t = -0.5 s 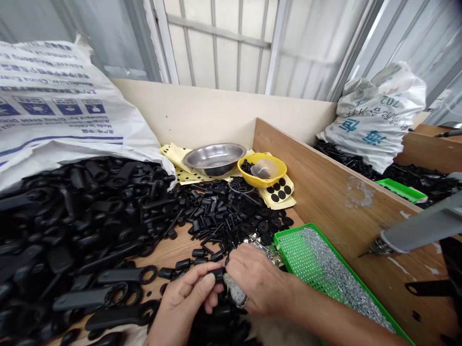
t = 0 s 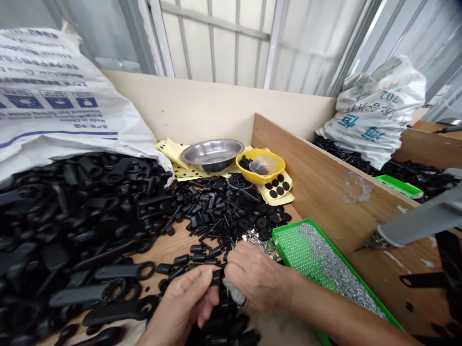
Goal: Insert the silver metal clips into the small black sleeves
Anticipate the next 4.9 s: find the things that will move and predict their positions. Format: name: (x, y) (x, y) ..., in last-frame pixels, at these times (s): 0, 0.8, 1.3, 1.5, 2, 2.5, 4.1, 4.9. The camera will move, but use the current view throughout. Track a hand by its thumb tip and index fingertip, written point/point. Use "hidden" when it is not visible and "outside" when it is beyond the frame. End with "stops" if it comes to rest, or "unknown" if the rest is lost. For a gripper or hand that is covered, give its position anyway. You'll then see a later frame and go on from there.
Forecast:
small black plastic sleeve: (217, 277) (210, 278) (209, 279) (212, 280) (211, 286) (208, 284) hidden hidden
left hand: (219, 269)/(222, 274) (208, 287)/(212, 272) (210, 278)/(213, 270) (213, 280)/(216, 272) (210, 287)/(216, 277) (206, 293)/(212, 278) (181, 250)/(188, 252) (203, 241)/(201, 254)
right hand: (232, 285)/(236, 287) (228, 281)/(234, 294) (227, 292)/(228, 293) (228, 294)/(228, 292) (228, 302)/(223, 300) (227, 285)/(230, 299) (205, 251)/(203, 249) (219, 246)/(211, 246)

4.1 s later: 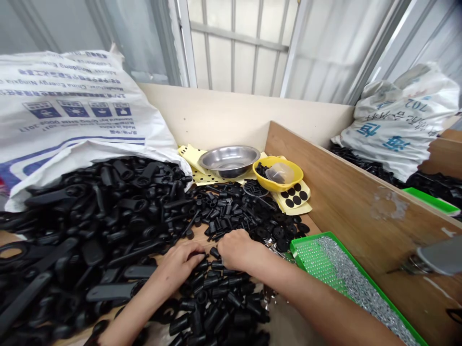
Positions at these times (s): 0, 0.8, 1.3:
left hand: (203, 255)/(209, 257) (225, 248)/(222, 260) (212, 225)/(213, 222)
right hand: (224, 257)/(221, 255) (241, 254)/(233, 253) (254, 242)/(244, 242)

